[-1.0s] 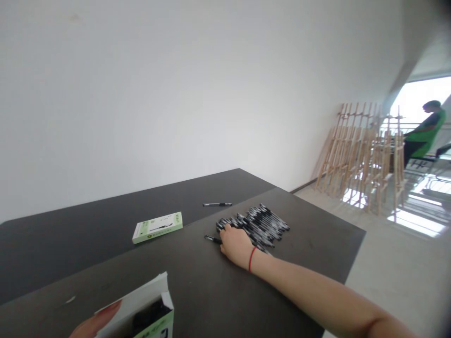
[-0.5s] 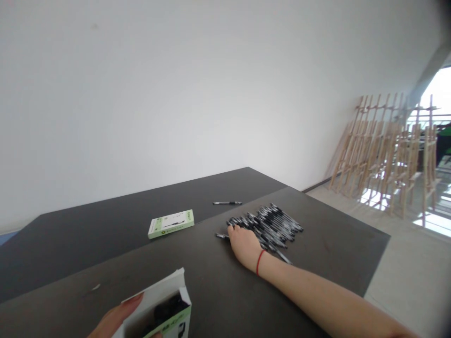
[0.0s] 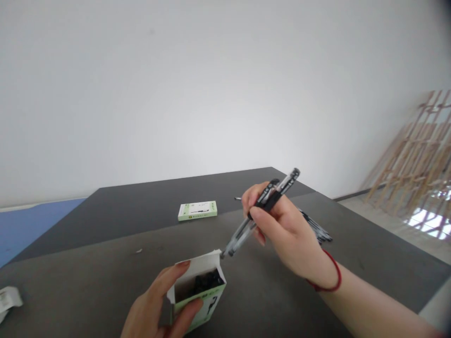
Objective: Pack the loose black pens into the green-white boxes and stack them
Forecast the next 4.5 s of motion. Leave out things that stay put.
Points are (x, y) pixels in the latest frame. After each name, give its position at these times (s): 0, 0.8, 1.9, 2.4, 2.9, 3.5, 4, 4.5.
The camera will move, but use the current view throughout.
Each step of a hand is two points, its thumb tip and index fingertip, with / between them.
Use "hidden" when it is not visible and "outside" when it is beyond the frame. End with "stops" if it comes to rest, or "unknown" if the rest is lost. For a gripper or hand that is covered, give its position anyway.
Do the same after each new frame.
bunch of black pens: hidden hidden (255, 220) (255, 221) (258, 217) (213, 248) (192, 278) hidden
right hand: (247, 209)/(246, 212) (208, 267)/(206, 276) (250, 232)/(253, 226) (249, 230)/(253, 224) (253, 208)/(256, 212) (213, 239)/(215, 237) (190, 266)/(184, 236) (220, 263)/(210, 250)

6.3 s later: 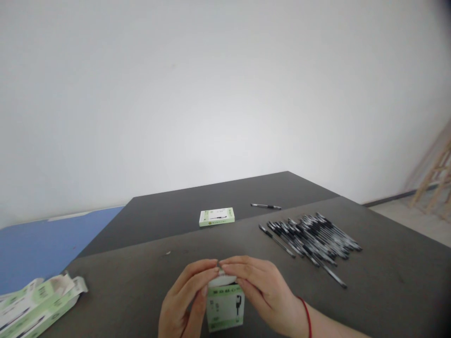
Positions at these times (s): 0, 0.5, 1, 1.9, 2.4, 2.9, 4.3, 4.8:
left hand: (204, 288)/(221, 278) (202, 287)/(216, 277) (206, 288)/(216, 276) (208, 289)/(220, 278) (212, 293)/(221, 284) (215, 298)/(231, 285) (234, 287)/(236, 301) (235, 285)/(234, 286)
right hand: (238, 283)/(220, 275) (242, 292)/(224, 278) (240, 277)/(241, 273) (243, 277)/(245, 278) (244, 293)/(233, 290) (243, 293)/(236, 297) (221, 317)/(220, 291) (217, 321)/(215, 292)

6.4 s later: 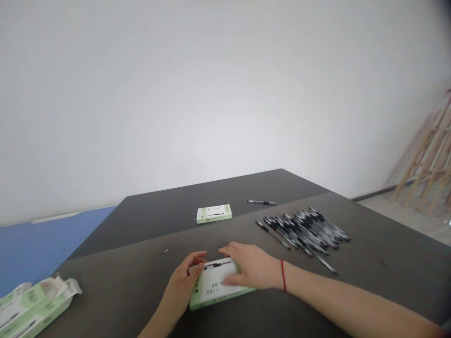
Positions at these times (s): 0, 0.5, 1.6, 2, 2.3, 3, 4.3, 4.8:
green-white pen box: (220, 283) (210, 214) (213, 209) stops
green-white pen box: (37, 311) (37, 311) (144, 273) (246, 267) (250, 270) (245, 272) (243, 261) (246, 259)
bunch of black pens: hidden hidden (273, 232) (273, 232) (273, 232) (261, 231) (266, 221) (267, 213)
left hand: (204, 262)/(206, 256) (153, 264)/(150, 252) (160, 293)/(158, 255) (231, 282)/(233, 250) (241, 288)/(238, 255) (240, 287)/(237, 254) (240, 273)/(232, 244) (241, 273)/(232, 244)
right hand: (224, 290)/(215, 258) (217, 226)/(213, 207) (245, 285)/(231, 255) (259, 261)/(250, 240) (264, 257)/(256, 248) (270, 242)/(269, 241) (265, 228)/(269, 225) (263, 228)/(264, 230)

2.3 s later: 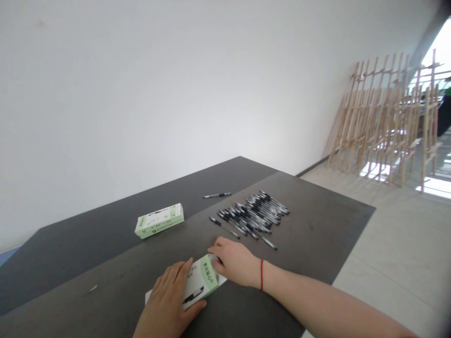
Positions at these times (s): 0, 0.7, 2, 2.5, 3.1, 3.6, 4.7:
green-white pen box: (192, 284) (186, 287) (179, 278) (174, 280) (155, 295) (157, 282) (158, 278)
bunch of black pens: (226, 226) (214, 230) (219, 218) (196, 219) (173, 249) (164, 236) (174, 249)
left hand: (195, 299)/(192, 263) (193, 299)/(188, 264) (189, 285)/(178, 256) (187, 287)/(172, 260) (183, 281)/(150, 258) (171, 274)/(162, 258) (172, 277)/(167, 269)
right hand: (215, 258)/(208, 250) (223, 239)/(222, 238) (218, 226)/(222, 221) (191, 238)/(192, 240) (172, 266)/(167, 264) (164, 251)/(161, 249) (180, 241)/(168, 235)

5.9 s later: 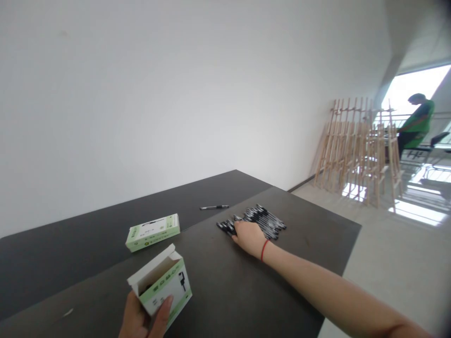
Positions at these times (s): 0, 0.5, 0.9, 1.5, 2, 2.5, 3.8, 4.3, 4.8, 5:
green-white pen box: (169, 291) (167, 292) (172, 294) (171, 294) (170, 301) (168, 305) (171, 304) (177, 310) (185, 306) (189, 301)
bunch of black pens: (228, 227) (222, 228) (219, 236) (174, 249) (155, 268) (151, 271) hidden hidden hidden hidden
small black pen clip: hidden hidden hidden hidden hidden hidden (114, 304) (152, 279) hidden hidden
black pen with clear barrel: hidden hidden hidden hidden hidden hidden (162, 270) (175, 271) (181, 282) (180, 286)
right hand: (233, 235)/(237, 229) (218, 239)/(221, 232) (216, 229)/(218, 232) (173, 262)/(171, 257) (156, 283)/(145, 257) (157, 274)/(151, 270) (169, 281)/(159, 264) (183, 282)/(169, 274) (190, 292)/(175, 284) (191, 295)/(177, 288)

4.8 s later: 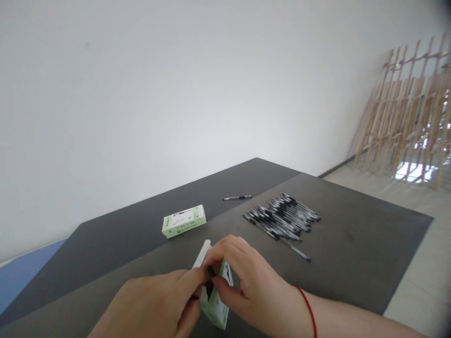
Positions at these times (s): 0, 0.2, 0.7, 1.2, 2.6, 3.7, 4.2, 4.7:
green-white pen box: (217, 296) (219, 291) (220, 287) (219, 288) (225, 306) (229, 318) stops
small black pen clip: hidden hidden hidden hidden hidden (184, 264) (176, 260) (194, 278)
black pen with clear barrel: (211, 272) (210, 274) (215, 278) (219, 269) (173, 279) (215, 286) (224, 288) (232, 299)
left hand: (193, 294)/(201, 304) (193, 283)/(193, 297) (192, 278)/(200, 283) (204, 268)/(207, 277) (149, 266)/(152, 265) (191, 256)/(202, 247) (187, 264)/(195, 251) (194, 283)/(212, 275)
right hand: (221, 282)/(206, 274) (222, 285)/(208, 278) (223, 286)/(219, 283) (228, 278)/(219, 270) (217, 280)/(212, 272) (216, 290)/(212, 302) (216, 285)/(200, 297) (215, 294)/(199, 313)

